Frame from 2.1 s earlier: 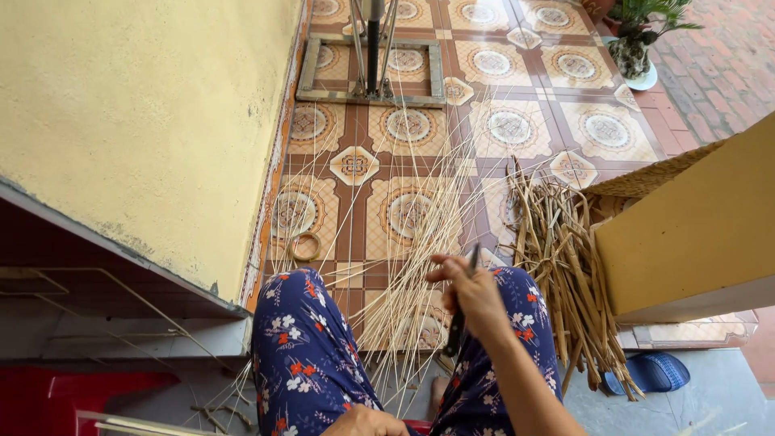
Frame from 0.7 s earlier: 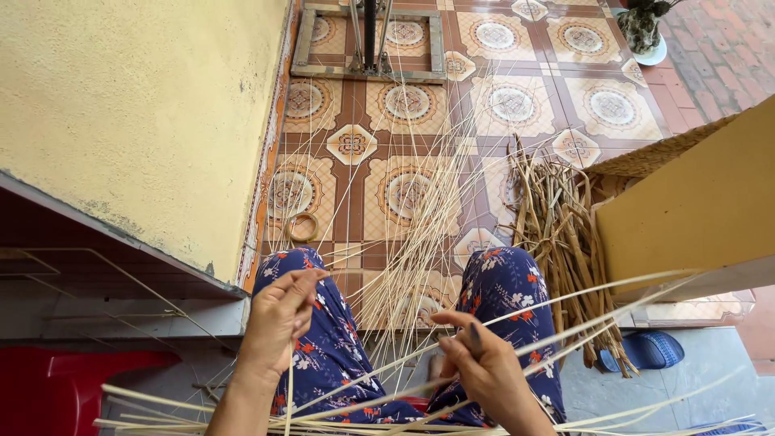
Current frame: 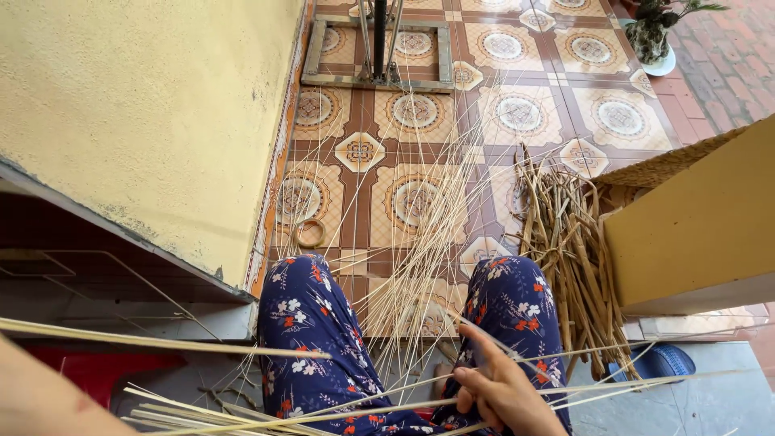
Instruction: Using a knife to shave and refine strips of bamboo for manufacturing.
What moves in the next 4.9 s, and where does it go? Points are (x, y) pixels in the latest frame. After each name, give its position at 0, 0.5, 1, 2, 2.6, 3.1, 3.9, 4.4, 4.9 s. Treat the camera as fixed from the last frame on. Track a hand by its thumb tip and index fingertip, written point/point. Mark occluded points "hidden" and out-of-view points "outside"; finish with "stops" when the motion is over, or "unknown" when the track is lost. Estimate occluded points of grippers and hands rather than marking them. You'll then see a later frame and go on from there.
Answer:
small black-handled knife: (482, 369) (493, 374) (428, 361) (467, 338) (451, 371) (453, 373) (455, 370) (448, 368) (447, 353)
long thin pale bamboo strip: (287, 347) (280, 335) (407, 300) (396, 265) (421, 288) (421, 289) (424, 289) (428, 296) (434, 306)
right hand: (459, 369)/(462, 332) (467, 373)/(454, 343) (405, 347)/(393, 346) (469, 299)/(436, 283) (451, 376)/(446, 332) (451, 380)/(447, 336) (453, 375)/(452, 341) (449, 372)/(450, 339) (441, 358)/(441, 320)

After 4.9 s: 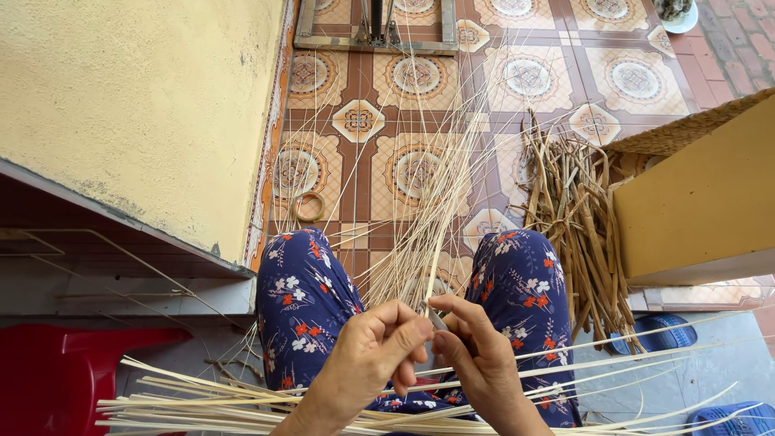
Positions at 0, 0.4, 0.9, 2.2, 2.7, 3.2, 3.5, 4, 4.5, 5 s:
small black-handled knife: (444, 333) (441, 331) (457, 293) (465, 276) (460, 297) (463, 307) (465, 326) (472, 332) (460, 318) (445, 309)
long thin pale bamboo strip: (431, 285) (429, 302) (447, 292) (445, 300) (453, 295) (455, 300) (456, 304) (464, 299) (458, 300) (439, 275)
left hand: (418, 320)/(422, 336) (403, 371)/(398, 389) unknown
right hand: (438, 338)/(438, 300) (433, 335)/(429, 295) (453, 301)/(452, 266) (461, 286)/(463, 252) (460, 301)/(462, 266) (455, 312)/(463, 279) (461, 315)/(459, 281) (468, 315)/(457, 280) (464, 320)/(451, 282) (440, 315)/(434, 273)

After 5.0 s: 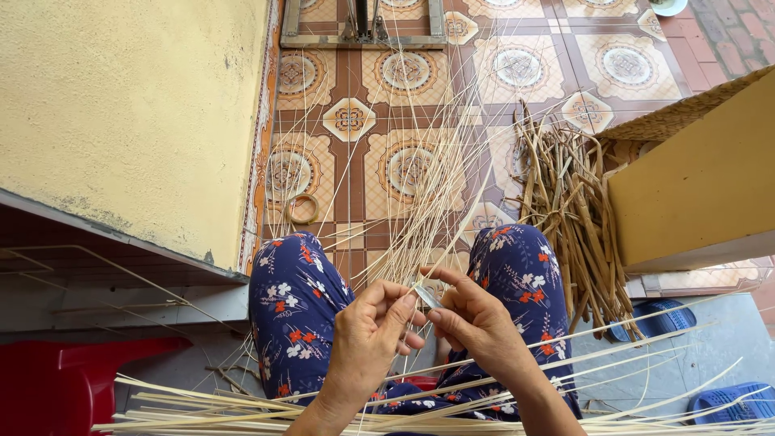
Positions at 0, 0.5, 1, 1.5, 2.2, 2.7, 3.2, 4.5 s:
small black-handled knife: (437, 305) (443, 296) (424, 296) (454, 264) (440, 278) (424, 285) (424, 289) (437, 277)
long thin pale bamboo strip: (430, 271) (429, 273) (410, 284) (424, 282) (417, 280) (413, 274) (417, 279) (432, 264)
left hand: (412, 299)/(417, 302) (413, 305)/(409, 304) (397, 308)/(393, 306) (387, 331)/(386, 322) (360, 338)/(367, 338) (408, 295)/(405, 283) (409, 298)/(406, 296) (379, 344)/(375, 319)
right hand: (432, 311)/(425, 270) (433, 305)/(445, 256) (422, 305)/(422, 257) (447, 270)/(464, 227) (433, 282)/(445, 240) (418, 291)/(421, 268) (419, 295)/(423, 275) (432, 282)/(428, 257)

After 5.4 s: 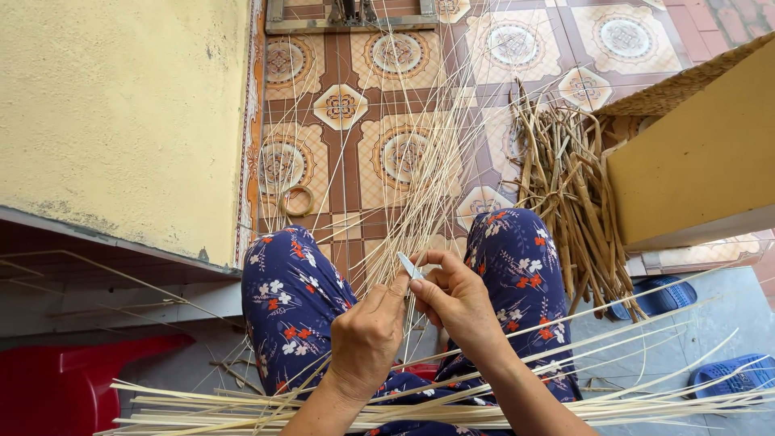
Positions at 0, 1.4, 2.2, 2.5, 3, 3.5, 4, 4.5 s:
small black-handled knife: (418, 275) (419, 262) (424, 255) (424, 256) (444, 231) (431, 240) (458, 218) (490, 192)
long thin pale bamboo strip: (413, 266) (416, 251) (409, 261) (414, 257) (421, 249) (418, 245) (425, 247) (429, 246)
left hand: (403, 301)/(405, 272) (406, 285)/(404, 257) (393, 311)/(393, 266) (401, 288)/(406, 258) (377, 320)/(382, 288) (412, 290)/(412, 255) (381, 313)/(386, 282) (351, 341)/(360, 305)
right hand: (414, 281)/(412, 266) (416, 269)/(413, 248) (420, 263)/(416, 246) (417, 265)/(416, 245) (441, 237)/(440, 228) (427, 247)/(430, 232) (455, 223)/(451, 216) (485, 197)/(482, 190)

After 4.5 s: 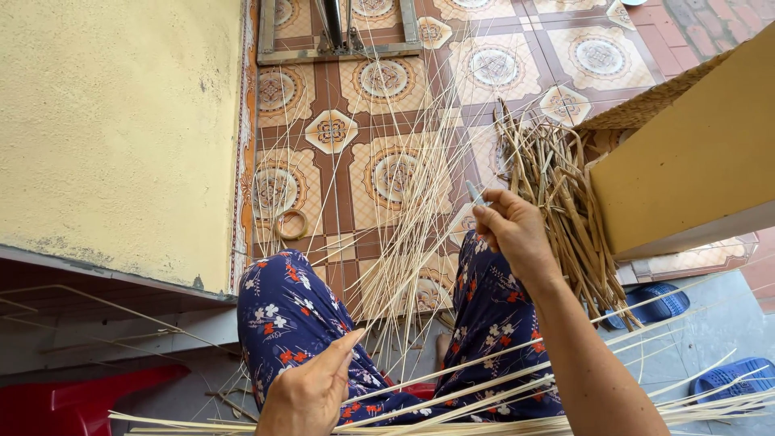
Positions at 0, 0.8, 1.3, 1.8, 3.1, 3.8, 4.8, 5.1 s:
small black-handled knife: (482, 206) (565, 217) (577, 224) (393, 360) (481, 275) (530, 311) (414, 233) (422, 336)
long thin pale bamboo strip: (424, 260) (421, 265) (277, 292) (369, 208) (403, 217) hidden hidden hidden
long thin pale bamboo strip: hidden hidden hidden hidden hidden hidden (338, 323) (308, 337)
left hand: (350, 358)/(358, 321) (294, 379)/(303, 355) (240, 361)/(261, 338) (363, 156)/(375, 149) (418, 248)/(403, 229) (418, 299)/(428, 303) (346, 344)/(361, 340) (314, 285)/(330, 276)
right hand: (477, 210)/(474, 204) (551, 175)/(549, 175) (567, 176)/(562, 175) (354, 313)/(345, 316) (464, 220)/(442, 218) (509, 265)/(484, 274) (388, 198)/(371, 201) (398, 312)/(386, 315)

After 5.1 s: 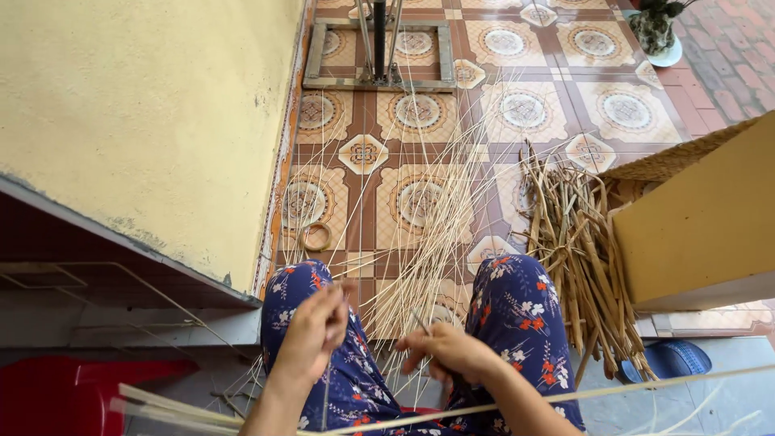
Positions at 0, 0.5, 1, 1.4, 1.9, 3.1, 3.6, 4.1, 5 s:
small black-handled knife: (438, 357) (443, 354) (458, 346) (454, 358) (458, 370) (449, 381) (447, 379) (448, 376) (430, 345)
long thin pale bamboo strip: (331, 345) (413, 273) (423, 291) (430, 295) (429, 309) (430, 317) (431, 317) (432, 316) (424, 327)
left hand: (342, 295)/(357, 288) (410, 272)/(415, 262) (416, 302)/(424, 290) (425, 304)/(427, 281) (432, 320)/(433, 292) (430, 322)/(434, 294) (431, 321)/(435, 294) (437, 328)/(439, 297) (411, 332)/(415, 357)
right hand: (417, 330)/(404, 333) (412, 330)/(414, 341) (439, 297)/(435, 311) (445, 319)/(430, 284) (456, 324)/(438, 299) (442, 335)/(433, 307) (440, 333)/(434, 310) (442, 330)/(437, 309) (428, 348)/(434, 327)

